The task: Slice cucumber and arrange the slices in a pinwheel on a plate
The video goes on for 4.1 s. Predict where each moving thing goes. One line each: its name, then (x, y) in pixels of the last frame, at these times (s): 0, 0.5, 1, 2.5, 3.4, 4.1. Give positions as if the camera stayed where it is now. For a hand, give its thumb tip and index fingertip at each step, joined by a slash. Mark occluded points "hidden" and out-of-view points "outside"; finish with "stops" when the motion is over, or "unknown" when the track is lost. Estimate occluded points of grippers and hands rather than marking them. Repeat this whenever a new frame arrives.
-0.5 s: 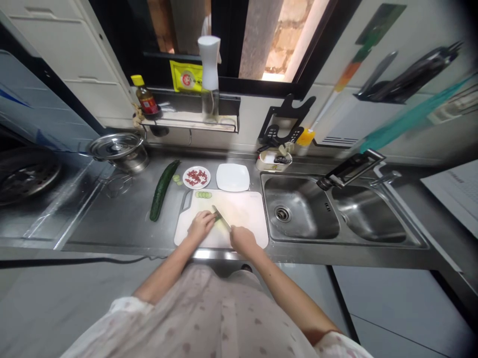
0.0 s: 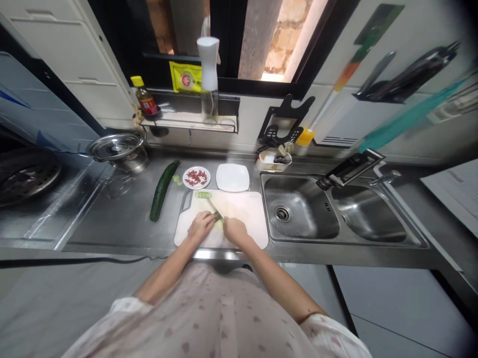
kitchen knife with black handle: (218, 214) (220, 216) (220, 216) (222, 221) stops
right hand: (226, 223)/(225, 224) (228, 226)/(227, 227) (228, 226)/(227, 227) (231, 231)/(229, 232) (230, 231)/(228, 232) (233, 235)/(231, 235)

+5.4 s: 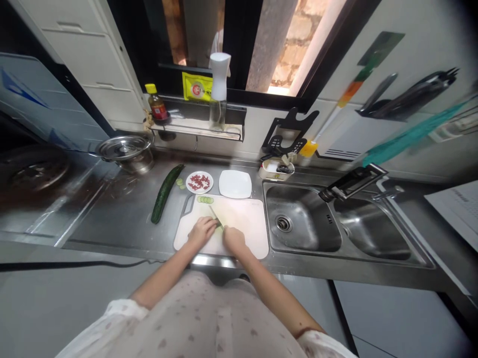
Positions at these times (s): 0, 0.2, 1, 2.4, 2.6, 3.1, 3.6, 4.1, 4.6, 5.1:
kitchen knife with black handle: (219, 221) (218, 219) (219, 220) (232, 234) (238, 232) (236, 230) (237, 231) stops
thin cucumber slice: hidden hidden hidden hidden hidden (226, 220) (226, 221) (214, 207) (213, 200) (214, 200)
left hand: (215, 226)/(219, 222) (215, 226)/(218, 222) (215, 226)/(218, 222) (215, 224)/(218, 221) (214, 223)/(216, 219) (217, 216)/(217, 210) (222, 219)/(224, 218) (214, 207)/(212, 208) (211, 200)/(212, 198) (211, 202)/(212, 201)
right hand: (228, 232)/(226, 233) (227, 230)/(224, 231) (228, 233)/(225, 233) (243, 246)/(241, 247) (247, 243)/(245, 241) (247, 240)/(246, 232) (246, 241)/(247, 231) (250, 243)/(252, 234) stops

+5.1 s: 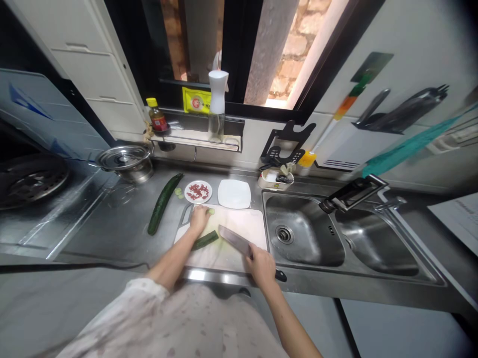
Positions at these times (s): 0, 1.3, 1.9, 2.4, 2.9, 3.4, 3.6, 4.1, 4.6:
kitchen knife with black handle: (239, 243) (236, 245) (230, 233) (223, 232) (220, 235) (220, 235) (220, 237) (224, 244) (219, 237)
left hand: (209, 212)/(210, 211) (203, 228)/(204, 226) (208, 232)/(209, 232) (212, 236)/(215, 234) stops
right hand: (249, 256)/(249, 246) (247, 257)/(246, 247) (236, 244)/(234, 245) (229, 244)/(229, 246) (227, 246)/(227, 248) (228, 247)/(227, 248) (230, 250)/(228, 250) (235, 258)/(233, 258) (229, 248)/(226, 248)

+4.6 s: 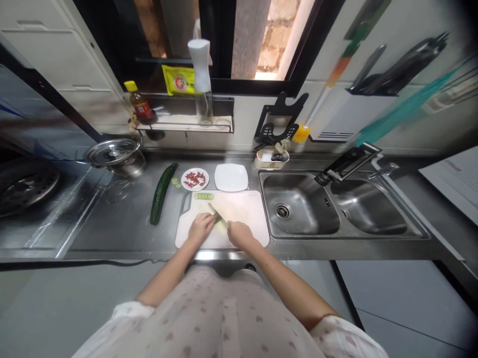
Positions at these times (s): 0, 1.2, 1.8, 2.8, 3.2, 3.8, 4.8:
right hand: (231, 228)/(228, 228) (228, 227)/(225, 227) (232, 232)/(229, 232) (229, 228)/(226, 229) (229, 228)/(227, 228) (228, 228)/(225, 228) (234, 238)/(231, 237)

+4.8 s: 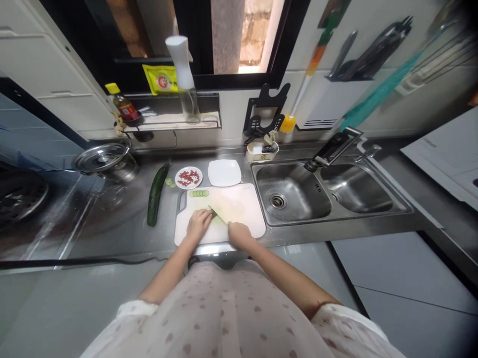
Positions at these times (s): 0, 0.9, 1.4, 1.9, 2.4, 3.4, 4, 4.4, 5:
kitchen knife with black handle: (220, 218) (218, 216) (231, 214) (232, 215) (234, 215) (234, 207) stops
thin cucumber slice: hidden hidden hidden (222, 208) (214, 203) (213, 198) (211, 194) stops
left hand: (211, 216)/(213, 212) (211, 216)/(213, 212) (207, 208)/(207, 203) (220, 209)/(219, 204) (211, 200)/(211, 202) (213, 197)/(211, 199) (209, 196)/(208, 199) (207, 195)/(205, 194) (207, 196)/(207, 194)
right hand: (232, 230)/(229, 230) (230, 228)/(227, 228) (244, 225)/(241, 219) (241, 223)/(239, 210) (246, 223)/(244, 215) (245, 216)/(244, 217) stops

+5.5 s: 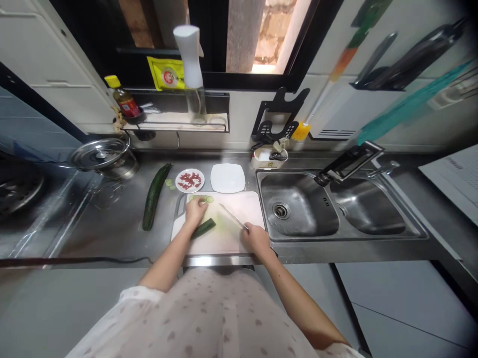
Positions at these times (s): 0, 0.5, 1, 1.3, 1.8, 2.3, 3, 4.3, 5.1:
kitchen knife with black handle: (236, 219) (235, 217) (226, 218) (222, 219) (218, 223) (217, 224) (222, 229) (214, 221) (214, 220)
left hand: (205, 204)/(205, 199) (200, 219)/(201, 217) (200, 222)/(202, 222) (207, 223)/(208, 222) stops
right hand: (247, 229)/(245, 231) (244, 228)/(242, 231) (234, 230)/(234, 233) (231, 231)/(231, 233) (227, 234)/(227, 235) (227, 236)/(227, 236) (234, 244)/(231, 243) (224, 232)/(223, 232) (225, 233)/(222, 232)

